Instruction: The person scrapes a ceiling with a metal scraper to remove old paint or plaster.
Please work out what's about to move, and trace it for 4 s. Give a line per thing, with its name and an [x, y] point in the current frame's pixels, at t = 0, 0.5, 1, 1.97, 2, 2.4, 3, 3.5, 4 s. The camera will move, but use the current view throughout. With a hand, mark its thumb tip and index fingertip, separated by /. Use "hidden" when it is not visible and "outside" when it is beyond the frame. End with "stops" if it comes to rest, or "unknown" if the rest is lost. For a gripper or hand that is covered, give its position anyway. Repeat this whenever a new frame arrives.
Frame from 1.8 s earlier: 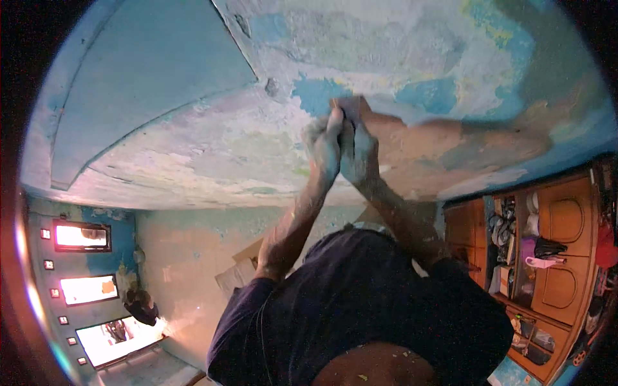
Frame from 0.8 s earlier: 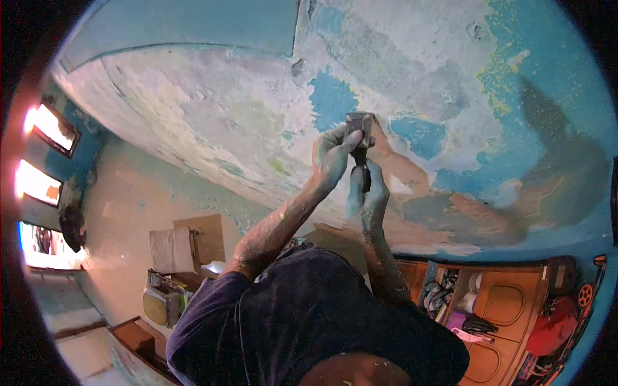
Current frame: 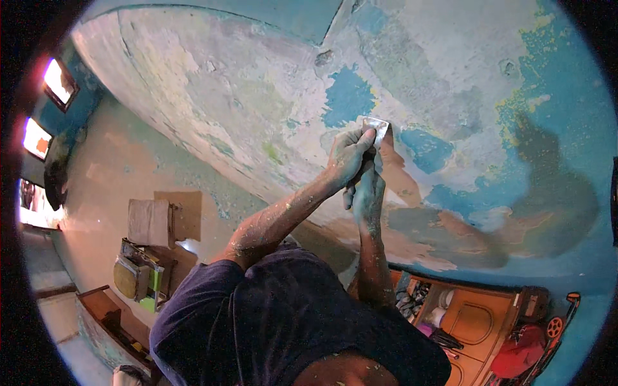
metal paint scraper with dark handle: [373, 146] [371, 145] [365, 150] [361, 129] [360, 126] [342, 122] [331, 146] [312, 154] [410, 174]
left hand: [370, 131]/[376, 144] [371, 131]/[378, 142] [365, 134]/[366, 152] [359, 104]/[364, 122] [356, 103]/[362, 120] [336, 101]/[344, 118] [325, 132]/[332, 144] [307, 136]/[316, 145] [351, 73]/[323, 39]
right hand: [372, 160]/[352, 176] [366, 164]/[352, 176] [351, 163]/[340, 163] [340, 145]/[331, 152] [339, 143]/[330, 147] [321, 139]/[319, 137] [317, 160]/[324, 147] [310, 166]/[312, 168] [395, 188]/[398, 173]

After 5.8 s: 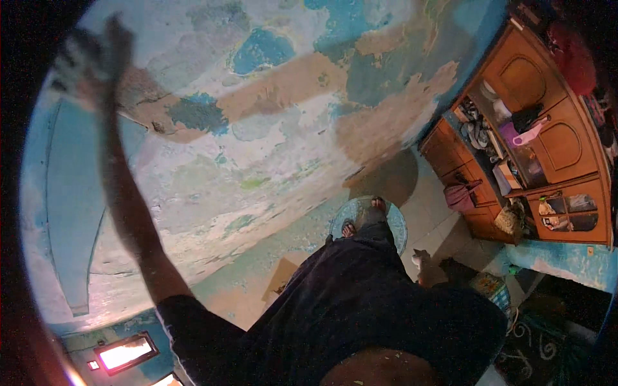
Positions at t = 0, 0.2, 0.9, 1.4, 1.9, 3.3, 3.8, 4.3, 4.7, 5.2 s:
metal paint scraper with dark handle: [416, 253] [410, 220] [434, 234] [421, 202] [428, 211] hidden [426, 194] [427, 201] [373, 162] [310, 116]
left hand: [140, 25]/[104, 19] [280, 72]/[260, 46] [324, 137]/[332, 118] [321, 146]/[322, 130] [332, 242]/[326, 246] [333, 137]/[297, 130] [294, 138]/[256, 143] [290, 142]/[253, 141] [297, 153]/[279, 151] [332, 130]/[295, 120]
right hand: [416, 252]/[415, 244] [411, 226]/[413, 221] [430, 240]/[432, 241] [433, 200]/[435, 202] [424, 220]/[427, 221] [434, 218]/[432, 211] [424, 201]/[422, 195] [427, 208]/[425, 202] [376, 174]/[373, 167] [314, 120]/[310, 115]

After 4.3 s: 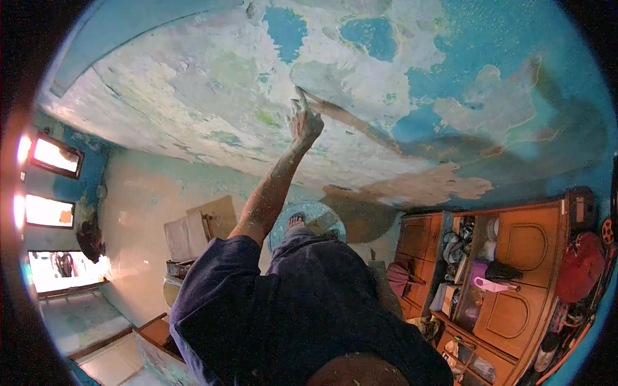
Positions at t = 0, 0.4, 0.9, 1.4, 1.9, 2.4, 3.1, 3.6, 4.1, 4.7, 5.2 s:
metal paint scraper with dark handle: [373, 256] [362, 189] [353, 111] [356, 103] [328, 108] [346, 103] [343, 102] [344, 106] [343, 109] [321, 101] [327, 101]
left hand: [320, 115]/[296, 88] [317, 128]/[306, 114] [357, 137]/[340, 104] [371, 139]/[351, 104] [348, 137]/[323, 111] [364, 131]/[337, 99] [360, 134]/[334, 102] [357, 138]/[332, 103] [351, 136]/[327, 105] [337, 131]/[318, 103] [332, 131]/[312, 99]
right hand: [367, 261]/[371, 255] [356, 200]/[359, 193] [353, 117]/[354, 111] [364, 110]/[367, 107] [336, 115]/[337, 111] [352, 110]/[356, 104] [348, 108]/[353, 106] [350, 113]/[354, 108] [345, 119]/[349, 116] [330, 108]/[332, 104] [324, 108]/[329, 107]

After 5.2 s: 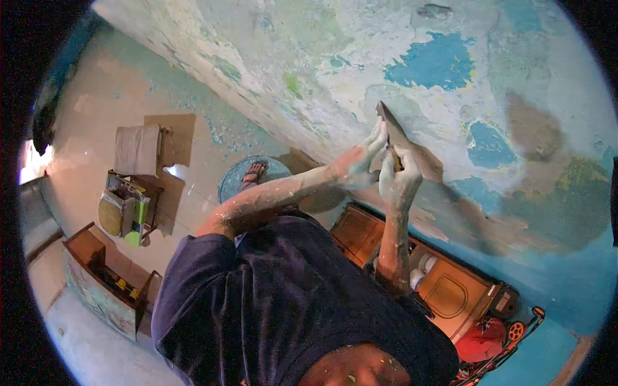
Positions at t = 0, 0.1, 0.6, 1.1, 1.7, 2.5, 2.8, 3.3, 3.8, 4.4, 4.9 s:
metal paint scraper with dark handle: [389, 134] [382, 123] [366, 113] [375, 134] [371, 132] [381, 130] [354, 95] [380, 131] [380, 132] [375, 134] [372, 115]
left hand: [372, 161]/[375, 118] [375, 160]/[378, 117] [360, 151]/[364, 113] [370, 165]/[370, 126] [364, 161]/[367, 123] [371, 164]/[376, 114] [354, 136]/[353, 91] [381, 162]/[385, 130] [376, 157]/[377, 132] [372, 160]/[378, 123] [369, 152]/[368, 106]
right hand: [386, 145]/[388, 143] [385, 139]/[387, 136] [371, 132]/[374, 128] [376, 150]/[379, 147] [372, 146]/[374, 147] [383, 144]/[386, 141] [363, 114]/[366, 109] [384, 143]/[385, 134] [375, 151]/[378, 137] [377, 150]/[381, 133] [374, 132]/[376, 124]

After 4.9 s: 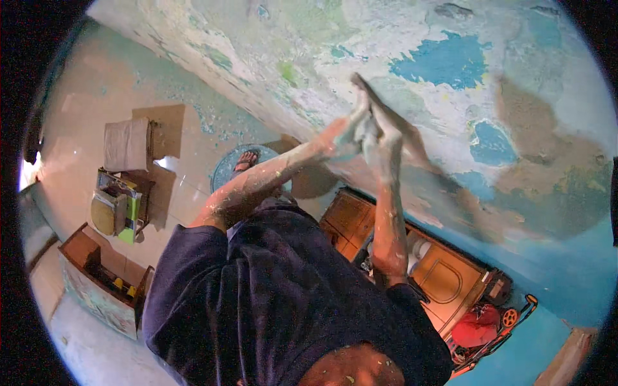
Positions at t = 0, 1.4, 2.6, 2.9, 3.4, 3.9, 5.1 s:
metal paint scraper with dark handle: [368, 104] [380, 121] [368, 119] [343, 105] [360, 121] [372, 129] [372, 146]
left hand: [365, 141]/[363, 94] [364, 148]/[368, 102] [374, 136]/[372, 108] [358, 117]/[355, 112] [373, 141]/[366, 126] [386, 145]/[379, 127] [386, 160]/[363, 126]
right hand: [370, 122]/[372, 113] [377, 132]/[377, 116] [371, 147]/[377, 122] [347, 137]/[353, 129] [361, 151]/[366, 140] [367, 153]/[373, 138] [362, 154]/[365, 138]

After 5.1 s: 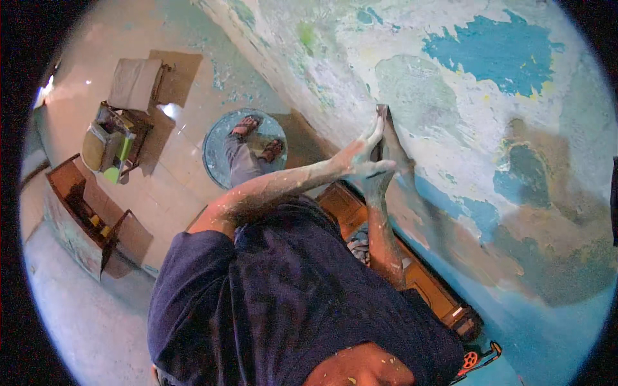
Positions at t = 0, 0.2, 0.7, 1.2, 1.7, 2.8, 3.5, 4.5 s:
metal paint scraper with dark handle: [380, 141] [377, 141] [364, 110] [369, 130] [368, 111] [372, 138] [372, 138] [384, 133]
left hand: [391, 160]/[376, 116] [391, 166]/[378, 119] [381, 137]/[357, 93] [380, 148]/[366, 103] [385, 143]/[364, 95] [383, 160]/[369, 112] [385, 163]/[370, 115] [388, 127]/[386, 119]
right hand: [365, 147]/[374, 130] [365, 155]/[377, 141] [354, 132]/[358, 124] [356, 136]/[358, 130] [354, 141]/[358, 138] [357, 150]/[363, 151] [362, 152]/[366, 146] [377, 142]/[371, 142]

